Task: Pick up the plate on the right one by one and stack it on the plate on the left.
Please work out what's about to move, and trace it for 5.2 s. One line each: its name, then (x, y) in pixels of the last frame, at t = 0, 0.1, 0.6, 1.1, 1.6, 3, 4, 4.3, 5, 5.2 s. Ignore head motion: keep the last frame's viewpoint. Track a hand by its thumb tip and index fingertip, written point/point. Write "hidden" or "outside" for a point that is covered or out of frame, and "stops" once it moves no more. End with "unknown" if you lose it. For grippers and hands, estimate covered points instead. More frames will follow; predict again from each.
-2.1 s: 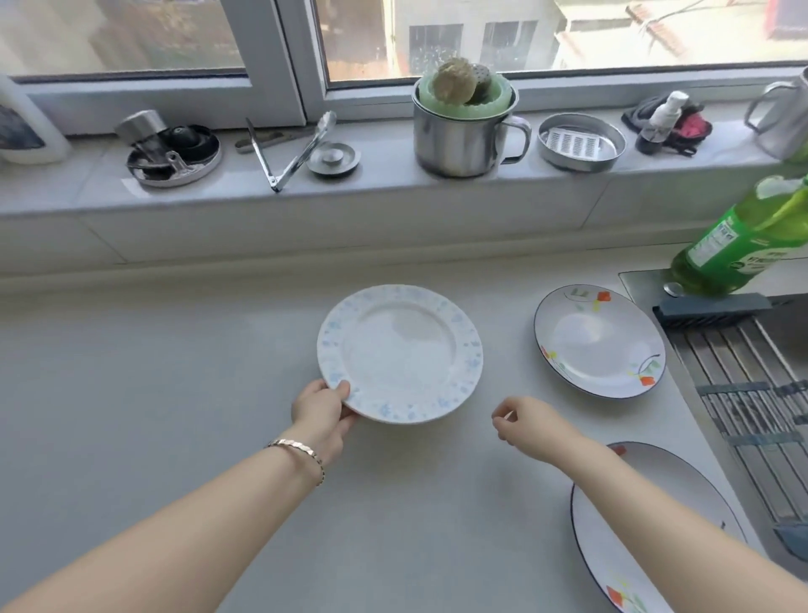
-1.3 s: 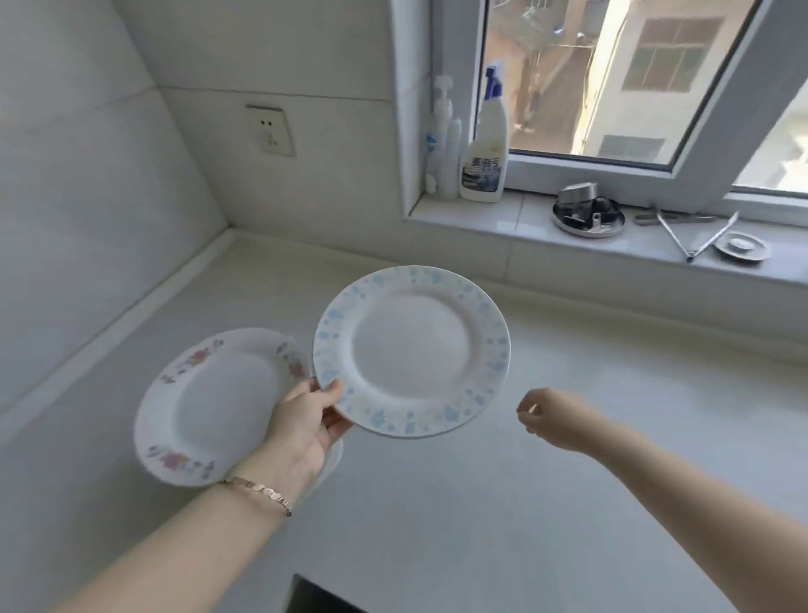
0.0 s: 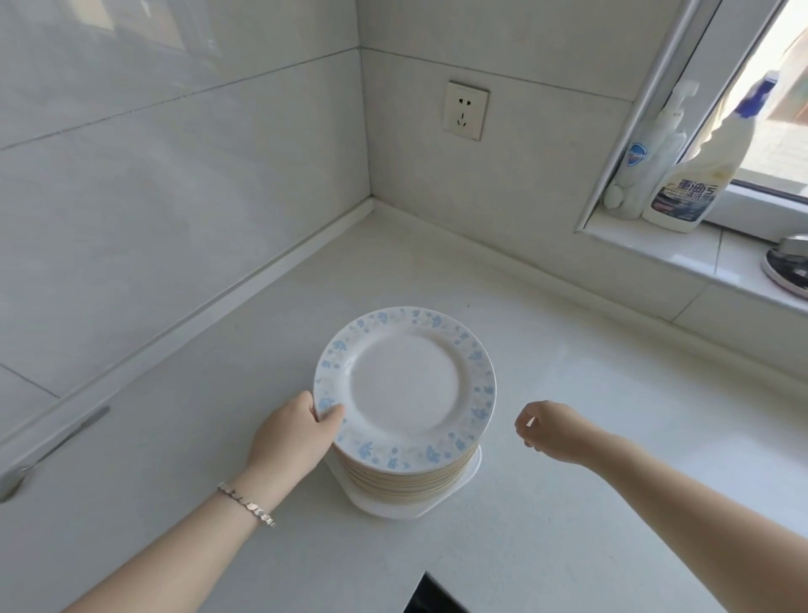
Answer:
white plate with blue floral rim: (405, 388) (405, 387) (412, 403) stops
dark-rimmed plate with orange flowers: outside outside outside outside outside outside (444, 365) (404, 369) (406, 377) (406, 377)
left hand: (336, 401)/(312, 423) (336, 393)/(314, 392) (393, 383)/(375, 341) (708, 518)/(697, 523) outside outside (301, 380)/(313, 393) (281, 381)/(295, 388) (477, 353)/(485, 357) (620, 387)/(617, 392)
right hand: (522, 424)/(518, 434) (523, 426)/(516, 434) (539, 441)/(533, 449) (762, 604)/(745, 602) outside outside (508, 377)/(497, 379) (460, 379)/(455, 386) (576, 406)/(577, 428) (690, 486)/(682, 500)

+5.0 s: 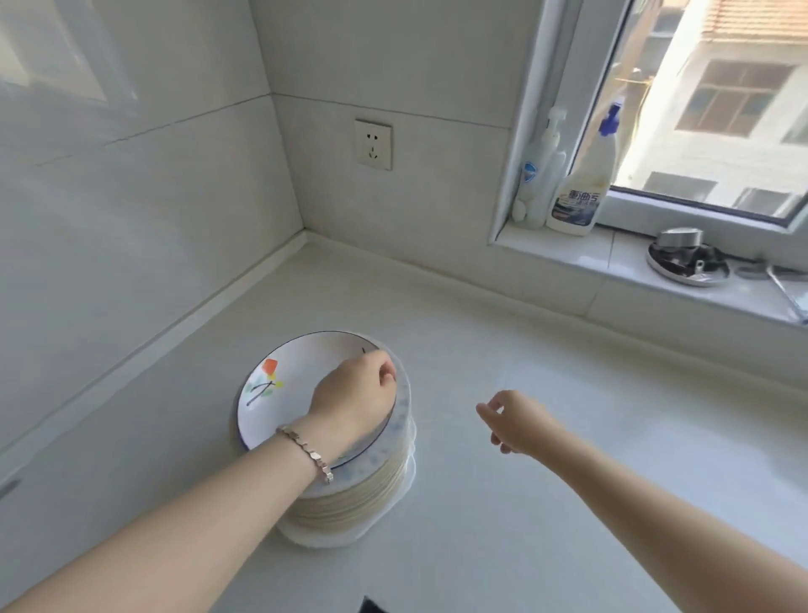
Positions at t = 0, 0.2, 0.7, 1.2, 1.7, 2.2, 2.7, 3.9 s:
dark-rimmed plate with orange flowers: outside outside outside outside outside outside (576, 422) (325, 398)
left hand: (382, 369)/(392, 371) (515, 383)/(517, 387) outside outside outside (786, 494)/(782, 499) (434, 444)/(441, 447) (207, 424)/(221, 422)
right hand: (485, 406)/(489, 427) (592, 465)/(589, 480) outside outside outside outside (657, 447)/(656, 459) (387, 365)/(391, 374)

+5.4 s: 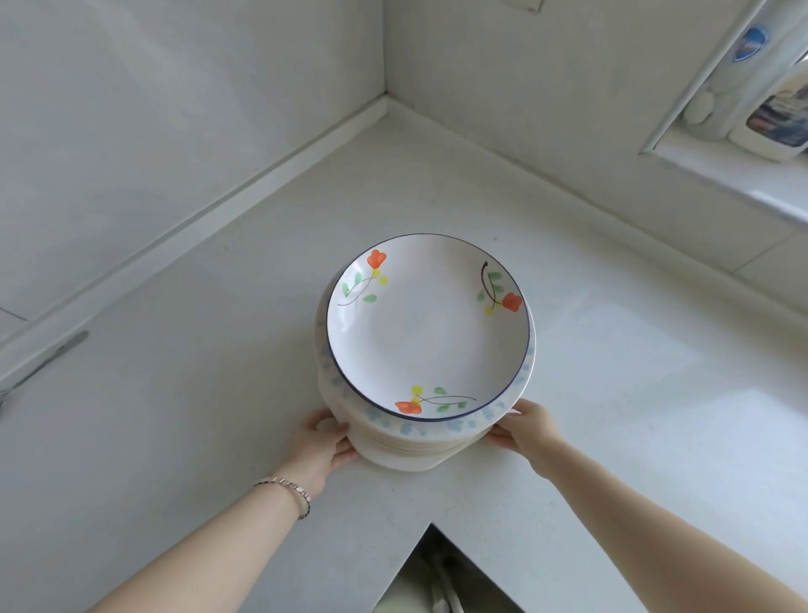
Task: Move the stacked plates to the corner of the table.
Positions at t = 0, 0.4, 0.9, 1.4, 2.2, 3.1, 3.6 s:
white plate with blue floral rim: (425, 351) (425, 342) (415, 237) (401, 143) (400, 110) (399, 102) (399, 102)
dark-rimmed plate with orange flowers: (428, 331) (426, 327) (416, 223) (403, 128) (402, 95) (398, 79) (400, 85)
dark-rimmed plate with orange flowers: (428, 326) (426, 323) (416, 217) (402, 118) (401, 85) (399, 75) (401, 83)
stack of white plates: (417, 442) (422, 437) (407, 315) (396, 213) (397, 181) (394, 156) (394, 156)
left hand: (348, 429)/(346, 414) (347, 418)/(348, 406) (348, 311)/(350, 300) (353, 229)/(352, 217) (363, 208)/(363, 196) (361, 46)/(331, 39) (363, 59)/(343, 44)
right hand: (492, 418)/(484, 410) (502, 405)/(485, 399) (475, 298)/(461, 288) (454, 201)/(447, 189) (447, 184)/(448, 186) (438, 46)/(459, 40) (451, 86)/(456, 57)

